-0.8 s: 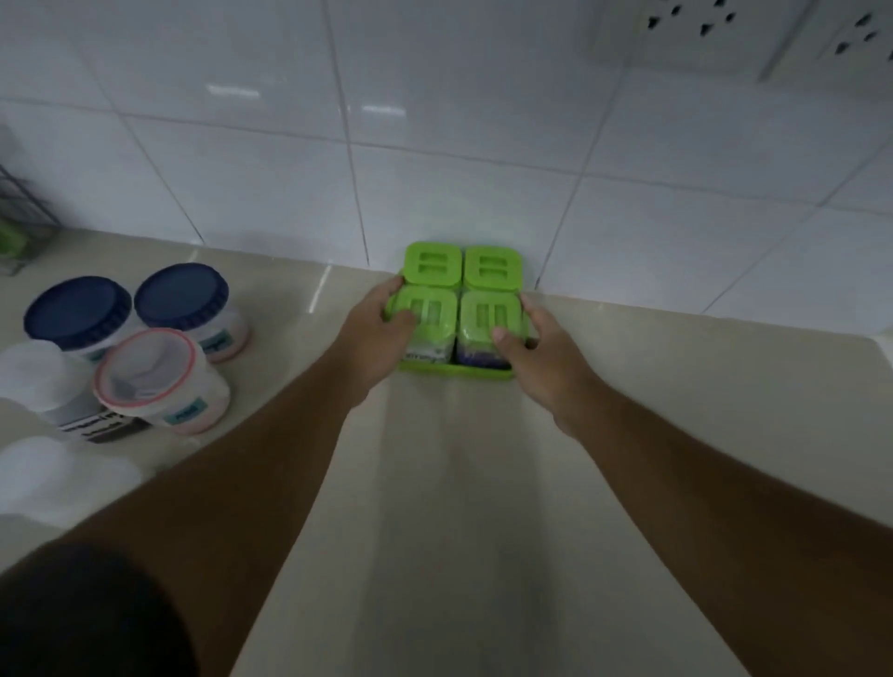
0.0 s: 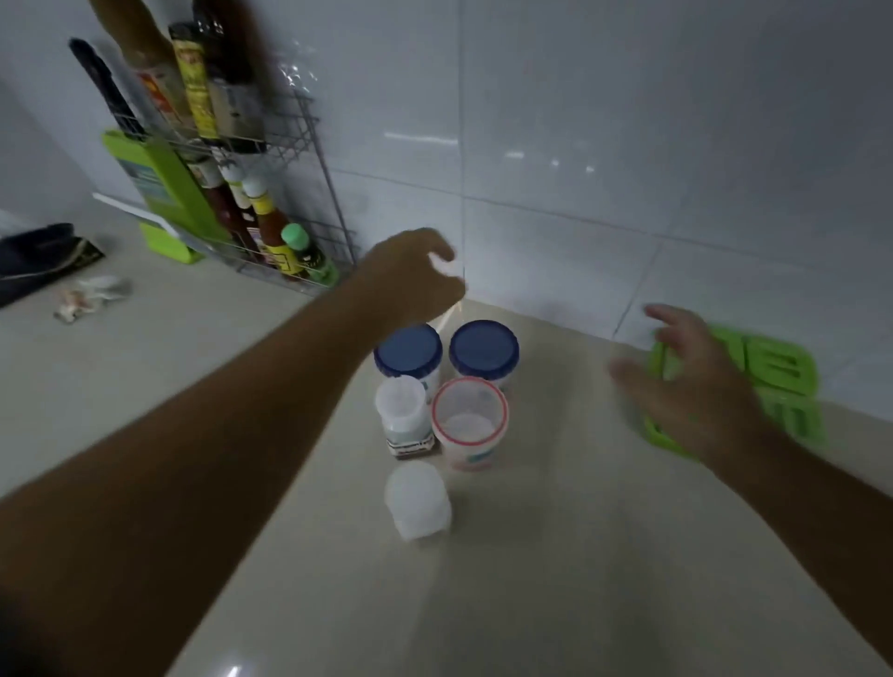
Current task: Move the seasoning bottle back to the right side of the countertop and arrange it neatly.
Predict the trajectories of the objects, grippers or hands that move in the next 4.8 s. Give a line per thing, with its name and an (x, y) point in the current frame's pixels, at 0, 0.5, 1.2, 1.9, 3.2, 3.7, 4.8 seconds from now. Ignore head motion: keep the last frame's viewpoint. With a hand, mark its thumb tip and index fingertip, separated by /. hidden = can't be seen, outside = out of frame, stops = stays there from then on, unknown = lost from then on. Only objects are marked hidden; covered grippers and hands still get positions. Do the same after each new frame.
blue-lidded jar: (409, 357) (427, 350) (838, 494) outside (876, 402) stops
blue-lidded jar: (484, 355) (476, 345) outside outside hidden outside outside
white-capped seasoning sauce bottle: (405, 416) (405, 416) (405, 416) hidden (407, 428) (588, 431) outside
clear jar with red rim: (470, 422) (470, 422) (470, 422) hidden (463, 419) (746, 478) outside
left hand: (463, 290)/(456, 259) (421, 371)/(405, 346) (868, 560)/(845, 474) outside (424, 428)/(427, 372) (626, 441)/(642, 398) outside
right hand: (608, 365)/(636, 316) (444, 364)/(468, 318) outside outside (446, 457)/(458, 368) (747, 530)/(756, 422) outside

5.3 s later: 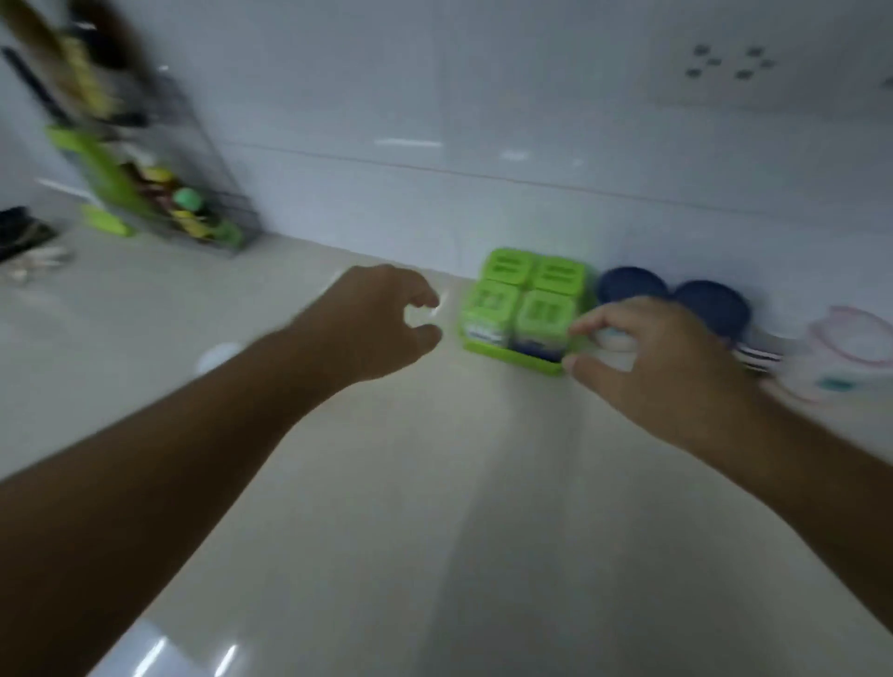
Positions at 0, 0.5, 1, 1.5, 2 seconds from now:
white salt bottle: (219, 360) (219, 378) (358, 382) outside outside
left hand: (438, 333)/(437, 306) (160, 403)/(176, 371) (322, 375)/(339, 344) (706, 395)/(700, 358) (747, 386)/(738, 340)
right hand: (563, 359)/(568, 335) (199, 395)/(207, 336) (334, 383)/(351, 335) outside outside

